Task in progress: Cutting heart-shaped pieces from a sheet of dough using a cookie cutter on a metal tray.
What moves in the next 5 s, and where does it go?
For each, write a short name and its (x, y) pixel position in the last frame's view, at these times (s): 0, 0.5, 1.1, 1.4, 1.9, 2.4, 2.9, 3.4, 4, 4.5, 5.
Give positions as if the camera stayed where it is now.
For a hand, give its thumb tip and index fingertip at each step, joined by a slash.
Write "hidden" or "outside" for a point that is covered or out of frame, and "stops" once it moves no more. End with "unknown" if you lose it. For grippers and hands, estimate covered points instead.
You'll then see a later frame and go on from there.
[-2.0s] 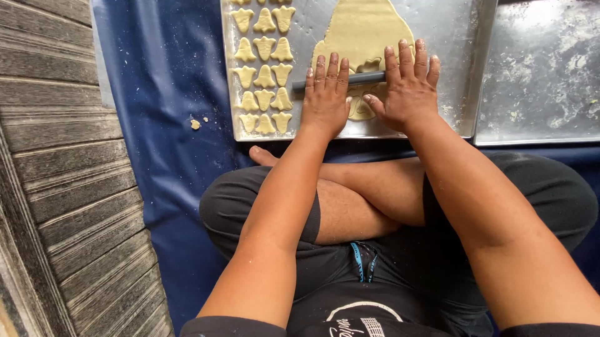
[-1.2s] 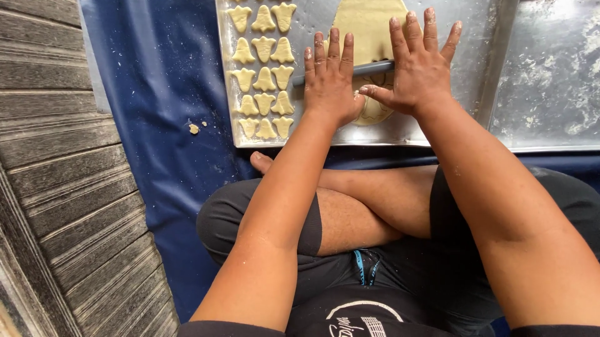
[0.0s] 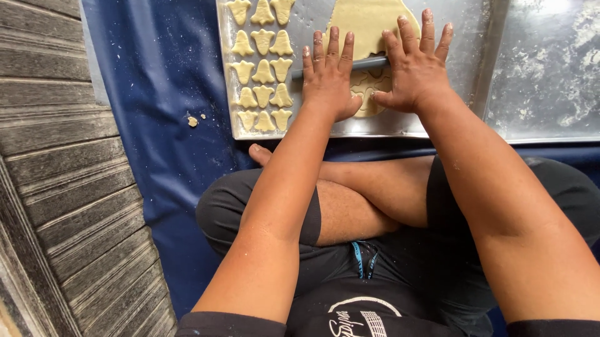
gray rolling pin: (364, 64) (369, 75) (370, 77) (368, 65) (365, 58) (365, 59) (368, 70) (369, 74) (365, 61) (371, 72) (365, 59)
left hand: (353, 95)/(346, 35) (355, 113)/(350, 55) (364, 111)/(350, 57) (362, 92)/(349, 36) (365, 77)/(346, 19) (360, 78)/(346, 18) (360, 101)/(350, 43) (363, 106)/(351, 52) (356, 77)/(349, 20) (357, 107)/(353, 50) (356, 75)/(349, 16)
right hand: (382, 96)/(389, 31) (380, 114)/(392, 47) (372, 111)/(392, 47) (372, 94)/(391, 28) (376, 80)/(391, 5) (370, 79)/(390, 4) (374, 105)/(395, 37) (371, 111)/(394, 45) (374, 93)/(390, 15) (374, 122)/(391, 49) (368, 91)/(387, 16)

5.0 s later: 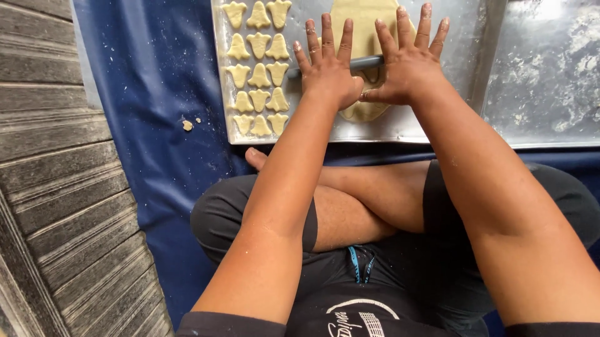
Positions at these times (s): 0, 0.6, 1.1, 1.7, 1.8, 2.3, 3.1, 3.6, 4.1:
gray rolling pin: (361, 64) (365, 63) (349, 52) (289, 24) (290, 25) (288, 26) (292, 27) stops
metal cookie cutter: (370, 73) (370, 73) (370, 73) (367, 77) (367, 79) (403, 43) (394, 67) (392, 68) (393, 62)
left hand: (353, 79)/(345, 21) (352, 88)/(349, 31) (322, 63)/(318, 68) (299, 48)/(292, 40) (299, 44)/(293, 39) (295, 36)/(291, 25) (298, 37)/(299, 28) (300, 38)/(301, 25) (301, 37)/(301, 22)
right hand: (364, 95)/(383, 21) (364, 101)/(383, 28) (455, 25)/(467, 4) (377, 81)/(368, 72) (377, 82)/(368, 70) (399, 59)/(398, 22) (396, 86)/(397, 49) (415, 70)/(402, 48) (396, 82)/(397, 46)

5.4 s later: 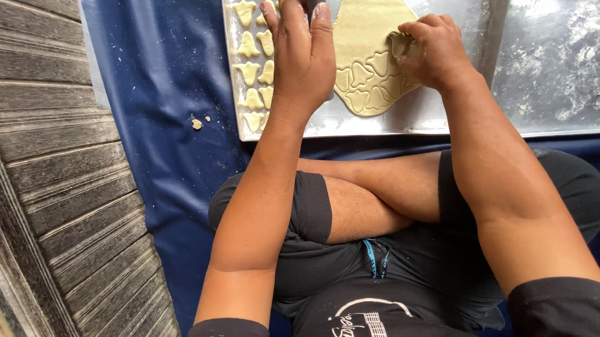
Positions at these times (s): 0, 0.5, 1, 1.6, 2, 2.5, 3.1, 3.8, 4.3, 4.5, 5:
gray rolling pin: (312, 7) (320, 8) (392, 31) (391, 44) (388, 41) (390, 41) stops
left hand: (321, 14)/outside (325, 14)/(326, 1) (360, 48)/(357, 38) (364, 46)/(374, 32) (361, 45)/(373, 24) (361, 47)/(368, 13) (361, 50)/(361, 19) (361, 49)/(360, 21) (365, 55)/(360, 14) (367, 54)/(358, 13) (371, 47)/(359, 4)
right hand: (407, 55)/(402, 30) (443, 37)/(439, 16) (443, 14)/(447, 16) (421, 56)/(417, 40) (421, 50)/(417, 34) (416, 57)/(429, 23) (424, 53)/(436, 23) (425, 53)/(437, 22) (412, 64)/(442, 19) (408, 68)/(441, 20) (397, 56)/(442, 19)

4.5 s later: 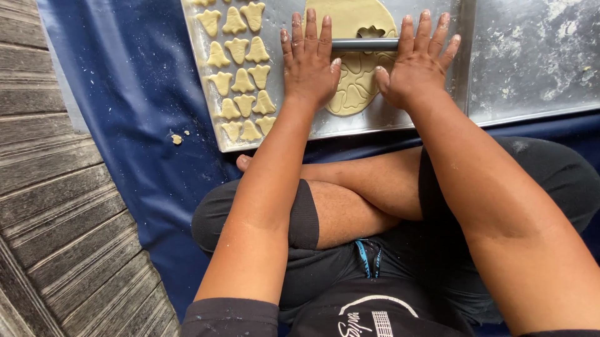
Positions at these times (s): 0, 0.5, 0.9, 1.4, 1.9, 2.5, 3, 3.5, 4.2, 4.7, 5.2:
gray rolling pin: (363, 45) (365, 45) (363, 41) (361, 31) (362, 39) (369, 56) (370, 56) (367, 36) (368, 35) (368, 45) (365, 45)
left hand: (339, 59)/(324, 17) (342, 52)/(324, 9) (346, 44)/(322, 1) (345, 27)/outside (346, 39)/(322, 4) (343, 70)/(330, 29) (346, 71)/(331, 30) (351, 35)/outside (352, 32)/outside (345, 53)/(331, 13) (344, 58)/(334, 23)
right hand: (382, 70)/(413, 18) (370, 59)/(414, 16) (381, 36)/(411, 8) (382, 13)/outside (383, 30)/outside (368, 91)/(408, 31) (367, 96)/(408, 34) (365, 59)/outside (366, 78)/(401, 0) (366, 101)/(402, 25) (361, 70)/(405, 6)

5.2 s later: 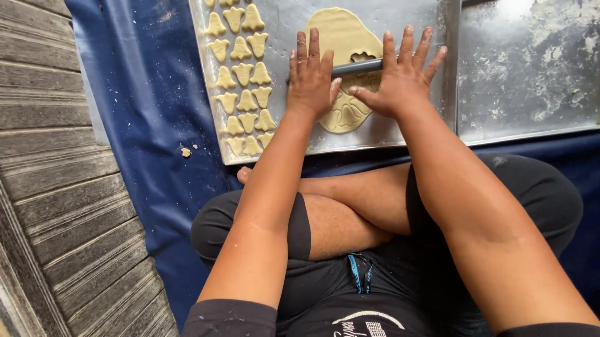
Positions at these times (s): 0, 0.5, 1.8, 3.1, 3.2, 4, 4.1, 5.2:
gray rolling pin: (357, 68) (266, 32) (216, 63) (194, 57) (190, 57) stops
metal cookie cutter: (363, 62) (363, 62) (433, 21) (291, 75) (293, 76) (300, 71) (298, 73) (295, 85)
left hand: (339, 79)/(329, 49) (272, 57)/(263, 47) (222, 79)/(228, 62) (202, 77)/(203, 54) (198, 77)/(200, 55) stops
right hand: (353, 90)/(391, 34) (374, 71)/(382, 45) (443, 20)/(443, 10) (305, 98)/(289, 68) (305, 98)/(293, 67) (300, 84)/(309, 53) (292, 86)/(314, 58) (305, 86)/(297, 74)

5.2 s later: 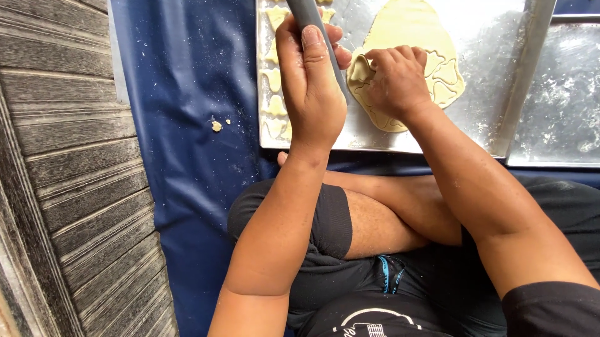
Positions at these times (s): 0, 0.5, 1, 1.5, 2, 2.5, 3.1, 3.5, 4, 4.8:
gray rolling pin: (307, 16) (309, 16) (310, 16) (308, 15) (336, 24) (337, 29) outside outside (372, 69) (366, 75)
left hand: (310, 38)/(316, 11) (312, 39)/(318, 13) (314, 40)/(320, 12) (311, 37)/(316, 11) (330, 50)/(328, 39) (335, 51)/(328, 37) (315, 39)/(311, 20) (328, 27)/(325, 6) (342, 90)/(338, 83) (343, 89)/(342, 73)
right hand: (373, 73)/(368, 58) (369, 81)/(365, 55) (368, 84)/(363, 53) (396, 56)/(392, 37) (372, 88)/(370, 64) (370, 86)/(370, 55) (314, 24)/outside (323, 27)/outside (416, 58)/(390, 31) (393, 74)/(384, 59)

